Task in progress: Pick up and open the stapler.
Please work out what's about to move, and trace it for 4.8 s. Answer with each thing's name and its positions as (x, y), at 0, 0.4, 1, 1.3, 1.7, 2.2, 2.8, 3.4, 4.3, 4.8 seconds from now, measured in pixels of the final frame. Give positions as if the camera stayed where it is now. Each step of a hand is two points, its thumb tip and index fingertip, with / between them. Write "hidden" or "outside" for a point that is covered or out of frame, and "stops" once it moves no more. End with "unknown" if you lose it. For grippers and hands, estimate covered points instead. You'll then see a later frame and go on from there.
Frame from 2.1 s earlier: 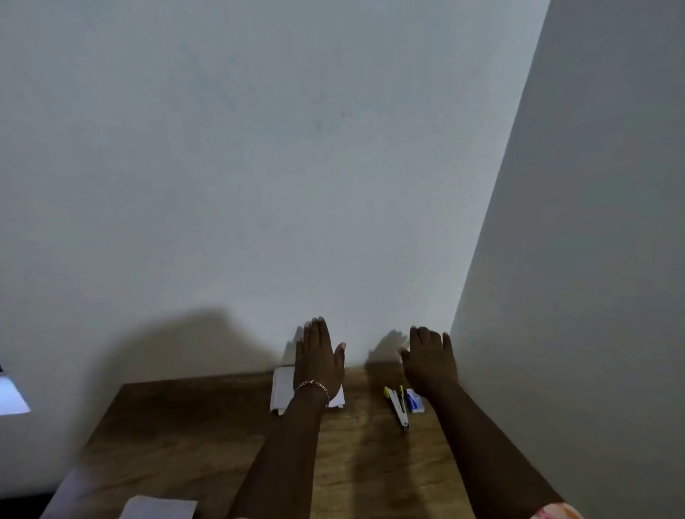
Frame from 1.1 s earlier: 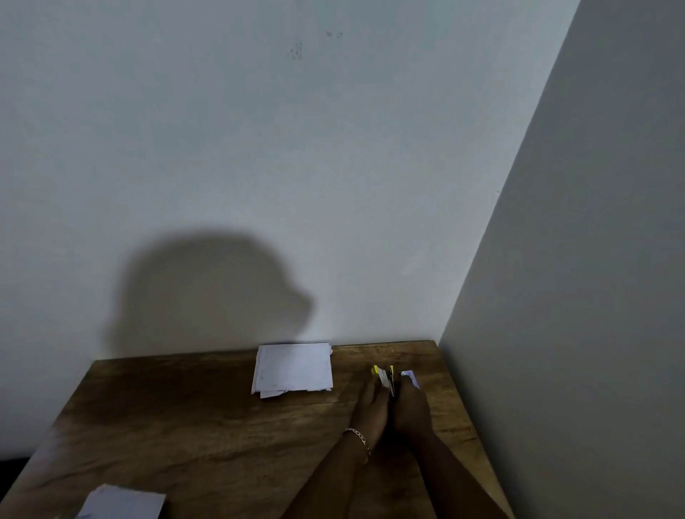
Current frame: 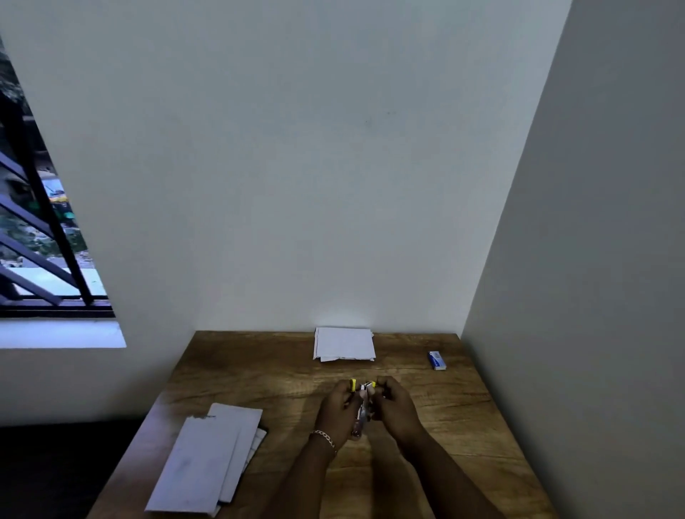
yellow and silver stapler: (363, 402) (362, 391) (352, 377) (350, 375) (350, 382) (351, 402) (328, 413) (349, 426) (352, 429) (364, 427)
left hand: (362, 391)/(366, 390) (370, 389)/(359, 384) (355, 375)/(344, 369) (341, 368)/(337, 361) (320, 377)/(324, 376) (326, 398)/(343, 399) (330, 374)/(336, 377) (360, 408)/(375, 405) (369, 384)/(377, 397) (384, 400)/(381, 396)
right hand: (368, 388)/(365, 390) (372, 397)/(362, 387) (358, 382)/(345, 370) (361, 376)/(350, 369) (387, 379)/(386, 369) (384, 386)/(386, 376) (362, 394)/(358, 389) (371, 384)/(365, 386) (376, 388)/(368, 385) (381, 379)/(376, 378)

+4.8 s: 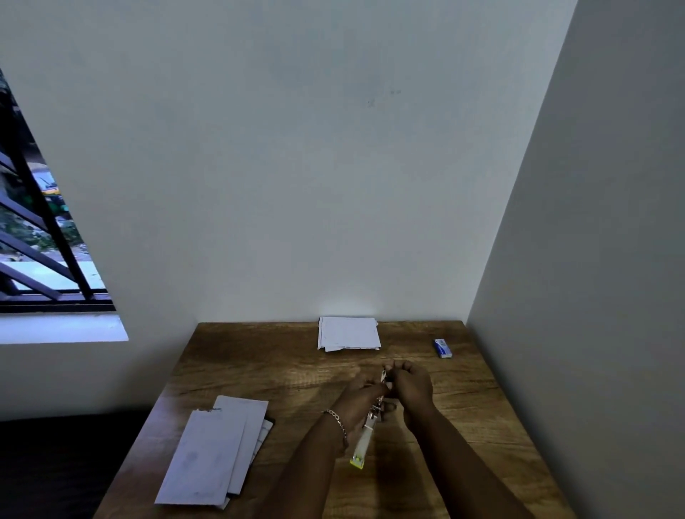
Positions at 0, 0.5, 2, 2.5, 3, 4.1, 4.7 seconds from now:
yellow and silver stapler: (371, 418) (368, 410) (404, 384) (392, 368) (364, 377) (373, 411) (369, 435)
left hand: (392, 392)/(388, 388) (375, 397)/(384, 402) (395, 381)/(389, 367) (393, 379)/(392, 367) (374, 372)/(368, 376) (369, 387)/(365, 429) (362, 443)/(370, 432)
right hand: (388, 371)/(382, 370) (380, 371)/(382, 359) (398, 384)/(391, 384) (407, 361)/(383, 358) (391, 370)/(385, 371) (369, 405)/(383, 400) (383, 428)/(395, 431)

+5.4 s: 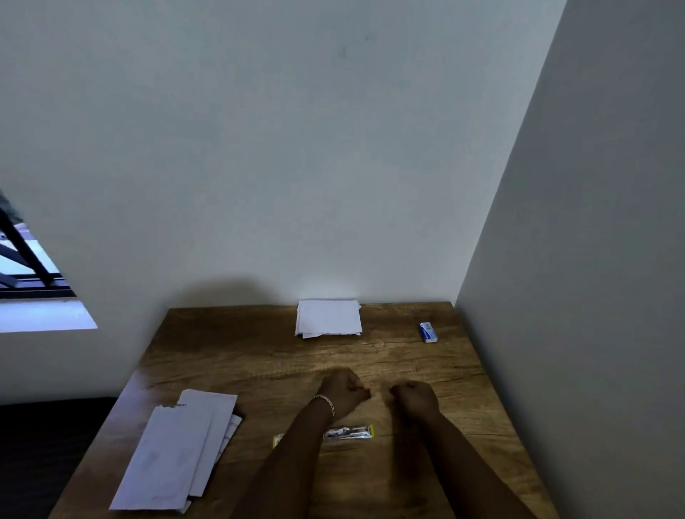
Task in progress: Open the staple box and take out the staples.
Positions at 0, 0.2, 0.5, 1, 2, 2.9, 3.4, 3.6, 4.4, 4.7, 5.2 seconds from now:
small blue and white staple box: (428, 332) (428, 332) (428, 332) (423, 326) (348, 372) (324, 372) (315, 372) (319, 373) (324, 373) (327, 371) (331, 371)
left hand: (372, 394)/(362, 395) (389, 355)/(388, 364) (413, 342)/(405, 336) (427, 337)/(423, 321) (350, 373)/(347, 375) (333, 377)/(321, 372) (333, 375)/(315, 368) (336, 380)/(317, 370) (335, 389)/(324, 367) (335, 389)/(324, 365) (342, 390)/(331, 370)
right hand: (390, 387)/(387, 397) (418, 366)/(413, 375) (432, 343)/(433, 346) (430, 326)/(430, 335) (361, 378)/(360, 377) (346, 379)/(345, 368) (340, 375)/(346, 375) (344, 388)/(344, 383) (350, 390)/(352, 395) (353, 387)/(356, 391) (342, 389)/(345, 387)

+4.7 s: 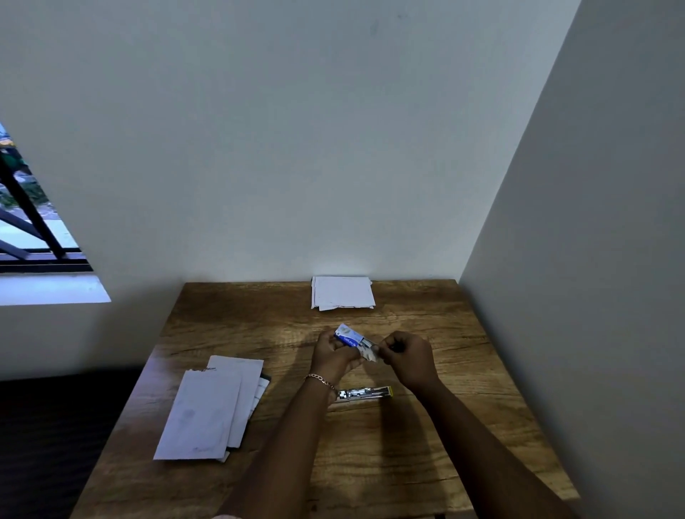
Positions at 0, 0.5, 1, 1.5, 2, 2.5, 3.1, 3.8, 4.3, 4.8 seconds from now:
right hand: (376, 349)/(380, 353) (368, 351)/(370, 349) (364, 346)/(365, 342) (368, 356)/(366, 349) (374, 355)/(369, 345) (367, 355)/(367, 348) (361, 347)/(365, 351) (383, 348)/(378, 348) (371, 353)/(372, 350) (369, 354)/(373, 353)

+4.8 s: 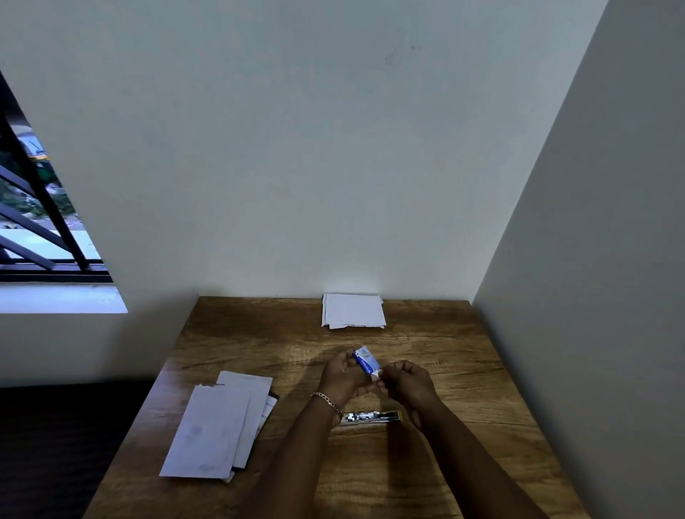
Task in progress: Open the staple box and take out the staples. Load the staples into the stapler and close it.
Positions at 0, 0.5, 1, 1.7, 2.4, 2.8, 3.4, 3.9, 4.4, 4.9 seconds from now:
yellow and silver stapler: (352, 418) (352, 418) (352, 418) (352, 418) (352, 418) (352, 418) (377, 409) (367, 413) (369, 410) (363, 413)
small blue and white staple box: (367, 362) (367, 363) (398, 357) (441, 318) stops
left hand: (378, 378)/(366, 354) (373, 381)/(363, 355) (395, 377)/(396, 359) (449, 346)/(452, 331) (415, 352)/(419, 344) (395, 410)/(381, 406) (381, 419)/(376, 406) (376, 400)/(375, 416) (381, 393)/(381, 412) (379, 396)/(381, 400)
right hand: (380, 375)/(383, 374) (378, 382)/(378, 380) (400, 368)/(404, 373) (450, 329)/(446, 330) (439, 345)/(444, 339) (395, 413)/(397, 398) (385, 420)/(389, 409) (383, 400)/(375, 399) (383, 390)/(374, 394) (387, 386)/(380, 390)

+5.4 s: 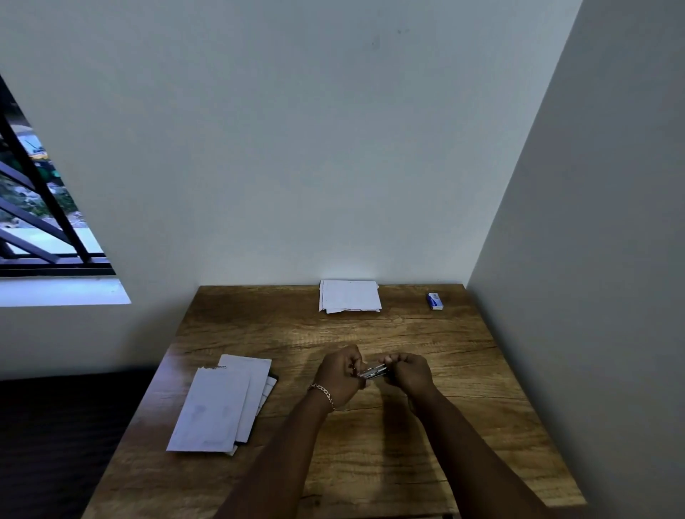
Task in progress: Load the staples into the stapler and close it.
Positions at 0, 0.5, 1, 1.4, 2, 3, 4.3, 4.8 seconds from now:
right hand: (388, 363)/(383, 367) (391, 360)/(388, 364) (374, 349)/(377, 349) (370, 364)/(378, 362) (377, 363)/(370, 360) (379, 360)/(369, 358) (396, 345)/(384, 357) (392, 362)/(387, 353)

